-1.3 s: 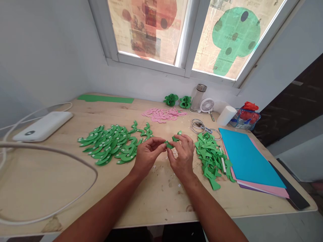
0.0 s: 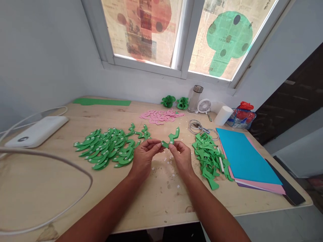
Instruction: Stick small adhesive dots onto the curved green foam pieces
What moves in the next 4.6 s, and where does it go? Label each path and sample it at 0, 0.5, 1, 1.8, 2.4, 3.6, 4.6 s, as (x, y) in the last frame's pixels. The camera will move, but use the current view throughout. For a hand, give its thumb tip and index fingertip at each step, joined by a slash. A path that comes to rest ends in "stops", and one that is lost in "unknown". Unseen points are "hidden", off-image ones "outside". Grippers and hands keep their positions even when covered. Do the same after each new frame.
curved green foam piece: (171, 139) (168, 141) (168, 143) (163, 151) (156, 157) (159, 158) (165, 150)
left hand: (163, 145)/(159, 143) (162, 148)/(161, 148) (162, 149)/(161, 151) (163, 148)/(162, 151) (162, 148)/(159, 150) (162, 149)/(165, 145) (165, 153)/(167, 147)
right hand: (170, 145)/(169, 148) (167, 149)/(168, 153) (167, 148)/(166, 151) (164, 151)/(165, 155) (159, 156)/(163, 161) (161, 156)/(164, 161) (166, 150)/(165, 151)

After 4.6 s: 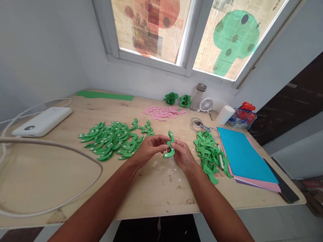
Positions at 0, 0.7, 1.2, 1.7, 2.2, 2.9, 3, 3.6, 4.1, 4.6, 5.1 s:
curved green foam piece: (170, 145) (170, 144) (167, 142) (165, 138) (166, 139) stops
left hand: (170, 146)/(171, 141) (170, 143)/(168, 145) (169, 143)/(165, 145) (166, 141)/(163, 142) (167, 142)/(164, 142) stops

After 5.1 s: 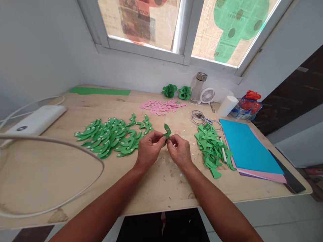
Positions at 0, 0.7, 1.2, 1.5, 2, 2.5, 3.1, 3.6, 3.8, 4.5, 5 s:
curved green foam piece: (167, 134) (166, 135) (165, 135) (167, 137) (167, 142) (166, 148) (168, 152) (167, 149) (166, 148) (167, 139) (168, 140)
left hand: (166, 139)/(164, 140) (167, 138)/(164, 139) (166, 136)/(161, 137) (168, 138)/(163, 139) (166, 135)/(166, 135) (164, 135)/(163, 136) (162, 137)/(164, 136) (162, 135)/(166, 133) (164, 135)/(162, 139) (167, 136)/(166, 140) (168, 138)/(168, 142)
right hand: (168, 142)/(167, 144) (170, 143)/(169, 146) (177, 139)/(174, 140) (176, 138)/(173, 137) (168, 139)/(168, 141) (166, 142)/(167, 144) (167, 145)/(166, 146) (167, 143)/(167, 145) (166, 143)/(167, 144) (168, 141)/(167, 143) (170, 141)/(170, 144)

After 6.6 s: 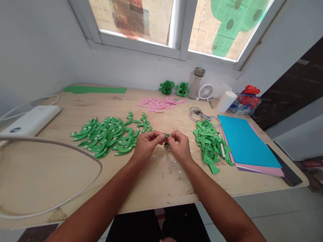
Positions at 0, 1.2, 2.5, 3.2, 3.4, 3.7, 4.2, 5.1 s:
curved green foam piece: (167, 139) (167, 139) (165, 138) (165, 138) (165, 140) (163, 138) (164, 133) (159, 131)
left hand: (166, 136)/(165, 140) (166, 136)/(165, 140) (166, 136)/(166, 138) (161, 132)/(160, 135) (159, 131)/(158, 134) (156, 130)/(154, 133) (163, 133)/(162, 133) (161, 133)/(158, 133)
right hand: (169, 138)/(169, 142) (169, 138)/(169, 142) (168, 135)/(167, 139) (170, 134)/(170, 138) (174, 133)/(174, 133) (166, 135)/(164, 139) (165, 136)/(165, 138) (163, 139)/(162, 134)

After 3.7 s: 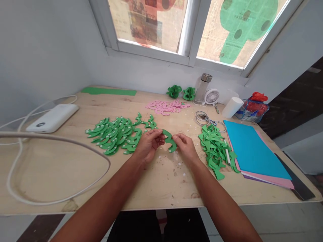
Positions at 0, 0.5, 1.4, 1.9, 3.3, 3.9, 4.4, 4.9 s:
curved green foam piece: (170, 140) (171, 135) (166, 133) (166, 133) (163, 132) (160, 131) (163, 132) (165, 133)
left hand: (164, 132)/(162, 134) (171, 134)/(170, 135) (169, 135)/(165, 135) (172, 138)/(169, 138) (172, 139)/(170, 139) (170, 136)/(168, 136) (172, 138)/(170, 139) (173, 140)/(171, 142)

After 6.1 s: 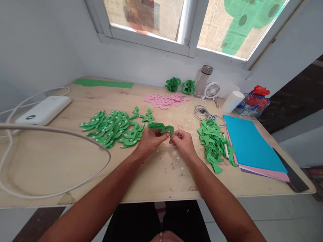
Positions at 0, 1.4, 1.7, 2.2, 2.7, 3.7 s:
curved green foam piece: (162, 128) (163, 129) (163, 129) (163, 129) (164, 130) (157, 124)

